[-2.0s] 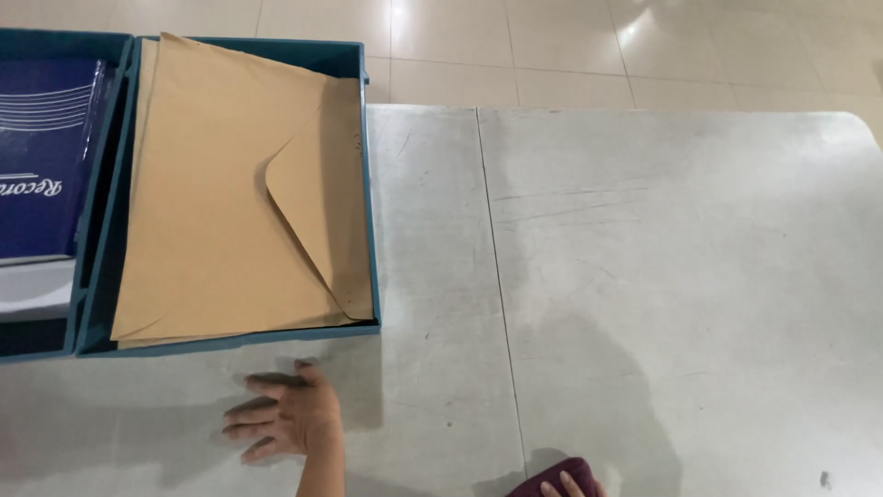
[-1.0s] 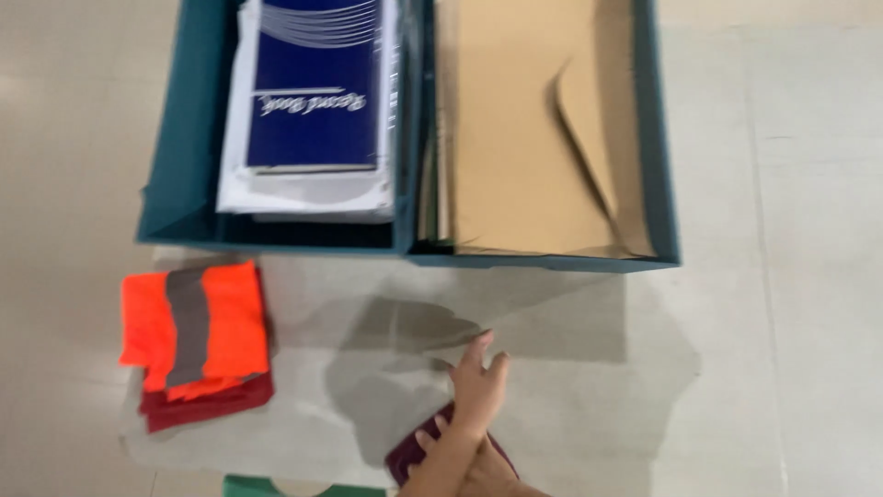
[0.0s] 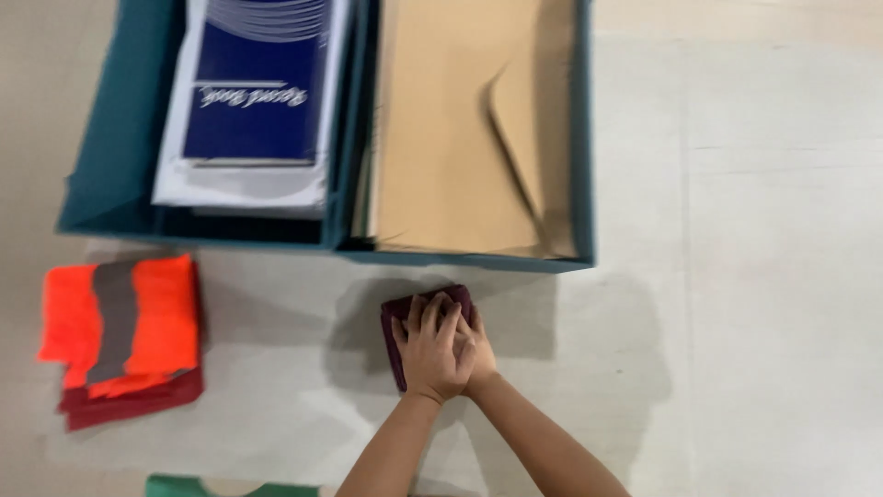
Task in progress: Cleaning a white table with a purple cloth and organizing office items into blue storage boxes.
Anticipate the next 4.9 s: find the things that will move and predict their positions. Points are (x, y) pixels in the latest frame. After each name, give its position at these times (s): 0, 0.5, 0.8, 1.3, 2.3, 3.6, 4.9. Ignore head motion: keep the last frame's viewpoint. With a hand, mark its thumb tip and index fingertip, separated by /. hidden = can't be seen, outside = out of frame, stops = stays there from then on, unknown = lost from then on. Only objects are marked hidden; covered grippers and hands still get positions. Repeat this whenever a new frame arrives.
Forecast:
folded purple cloth: (429, 335) (574, 327) (588, 357) (422, 340) (362, 353) (188, 295) (588, 463)
folded orange safety vest and red cloth stack: (124, 337) (124, 337) (124, 337) (124, 337) (91, 312) (31, 352) (174, 335)
left hand: (470, 342)/(457, 307) (621, 340)/(615, 301) (620, 385)/(625, 337) (334, 327)/(316, 298) (178, 344)/(154, 318) (150, 344)/(105, 337) (272, 333)/(230, 316)
right hand: (425, 365)/(428, 324) (561, 331)/(558, 313) (575, 357)/(561, 333) (392, 355)/(401, 314) (346, 384)/(340, 346) (173, 329)/(164, 292) (568, 444)/(621, 481)

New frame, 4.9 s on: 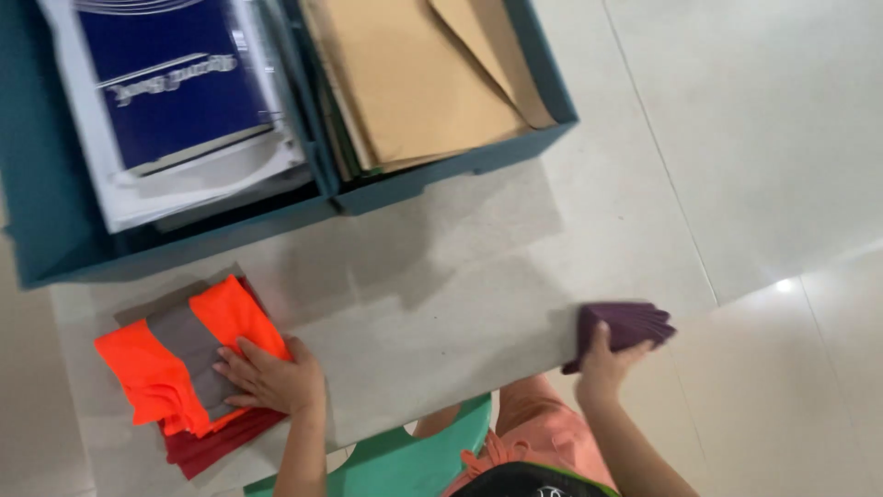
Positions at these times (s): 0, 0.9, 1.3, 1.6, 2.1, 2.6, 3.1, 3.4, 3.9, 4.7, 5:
folded purple cloth: (620, 330) (729, 238) (810, 207) (868, 201) outside outside outside outside outside outside (866, 12)
folded orange safety vest and red cloth stack: (196, 369) (433, 234) hidden hidden hidden hidden hidden hidden hidden hidden hidden
left hand: (291, 336)/(239, 336) (650, 257)/(642, 217) (700, 197)/(679, 172) (708, 206)/(684, 183) (736, 205)/(712, 179) (811, 199)/(802, 174) outside outside outside outside outside
right hand: (599, 321)/(649, 333) (703, 229)/(769, 238) (787, 198)/(846, 206) (849, 188)/outside outside outside outside outside outside outside (865, 15)/outside

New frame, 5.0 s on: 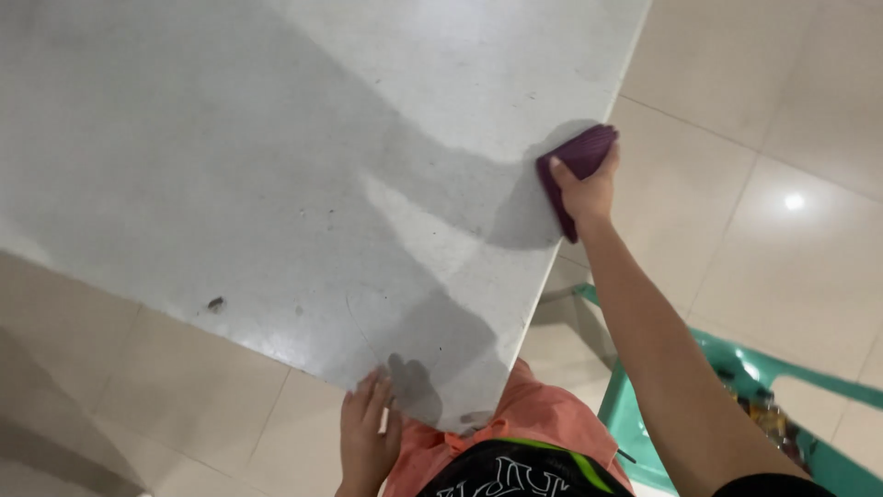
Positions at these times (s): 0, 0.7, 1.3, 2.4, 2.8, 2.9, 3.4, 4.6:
folded purple cloth: (575, 171) (430, 325) (408, 375) (425, 345) (440, 324) (449, 312) (466, 306) (463, 243)
left hand: (390, 405)/(383, 379) (410, 381)/(391, 351) (426, 385)/(404, 355) (441, 345)/(419, 317) (458, 321)/(425, 293) (459, 320)/(418, 293) (522, 302)/(466, 272) (508, 255)/(470, 201)
right hand: (547, 165)/(610, 144) (421, 379)/(394, 326) (443, 436)/(403, 398) (469, 394)/(423, 362) (476, 360)/(437, 338) (474, 344)/(445, 332) (505, 316)/(476, 320) (460, 282)/(435, 259)

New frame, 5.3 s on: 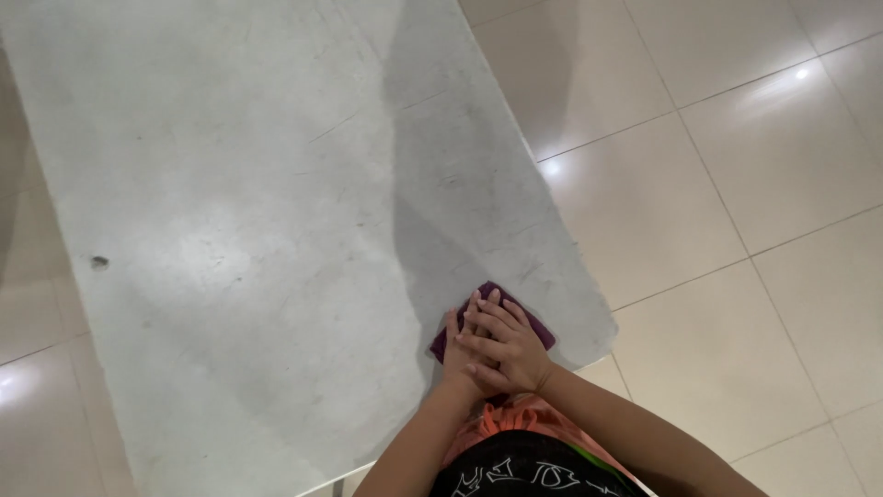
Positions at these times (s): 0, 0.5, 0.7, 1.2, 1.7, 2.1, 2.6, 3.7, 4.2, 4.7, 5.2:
folded purple cloth: (491, 338) (450, 362) (428, 378) (413, 383) (405, 388) (395, 383) (402, 366) (651, 250) stops
left hand: (514, 360)/(504, 308) (475, 372)/(454, 324) (454, 381)/(427, 334) (447, 385)/(407, 340) (434, 382)/(401, 346) (422, 381)/(388, 343) (353, 373)/(349, 360) (302, 285)/(287, 273) (306, 275)/(291, 262) stops
right hand: (469, 370)/(460, 341) (430, 397)/(416, 374) (409, 412)/(393, 390) (397, 423)/(377, 404) (389, 433)/(368, 411) (385, 427)/(357, 392) (387, 395)/(361, 355) (635, 228)/(699, 233) stops

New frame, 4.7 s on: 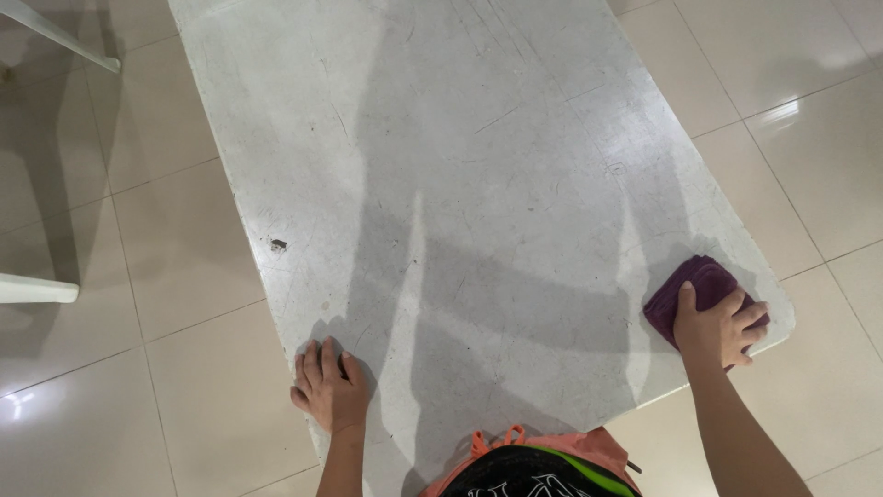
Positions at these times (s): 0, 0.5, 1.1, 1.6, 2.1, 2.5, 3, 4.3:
right hand: (684, 289)/(744, 291) (684, 285)/(744, 287) (681, 281)/(741, 281) (677, 278)/(737, 277) (679, 275)/(739, 273) stops

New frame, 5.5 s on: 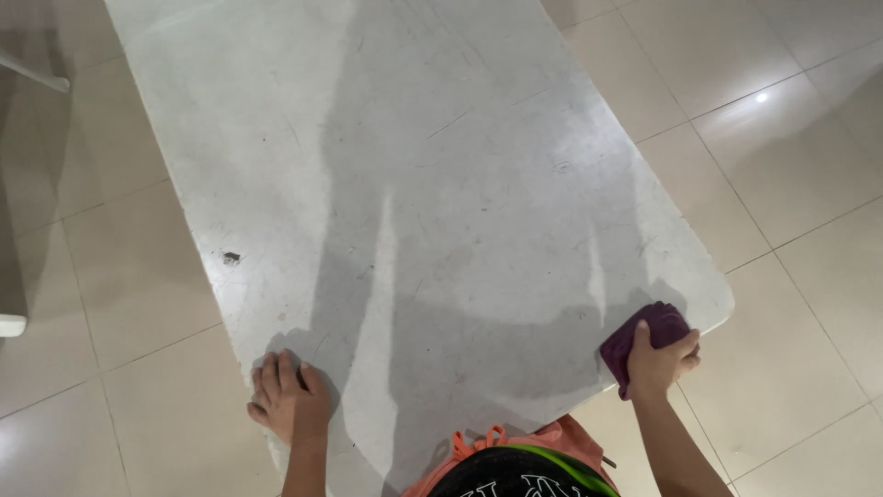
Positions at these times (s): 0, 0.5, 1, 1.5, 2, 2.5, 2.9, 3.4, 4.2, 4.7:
folded purple cloth: (648, 345) (682, 303) (673, 254) (624, 179) (618, 164) (623, 155) (624, 144) (624, 147) (633, 327) (482, 372)
left hand: (306, 366)/(286, 353) (297, 366)/(276, 356) (352, 263)/(310, 274) (363, 270)/(315, 295) (612, 224)/(603, 187) (378, 232)/(338, 234) (369, 235)/(335, 233) (372, 230)/(338, 228) (382, 310)/(367, 286) (360, 393)/(346, 366)
right hand: (637, 324)/(703, 331) (664, 281)/(728, 283) (627, 245)/(660, 211) (588, 176)/(613, 138) (587, 164)/(608, 125) (590, 155)/(610, 116) (591, 143)/(611, 103) (597, 141)/(623, 107) (592, 317)/(627, 289) (444, 396)/(456, 349)

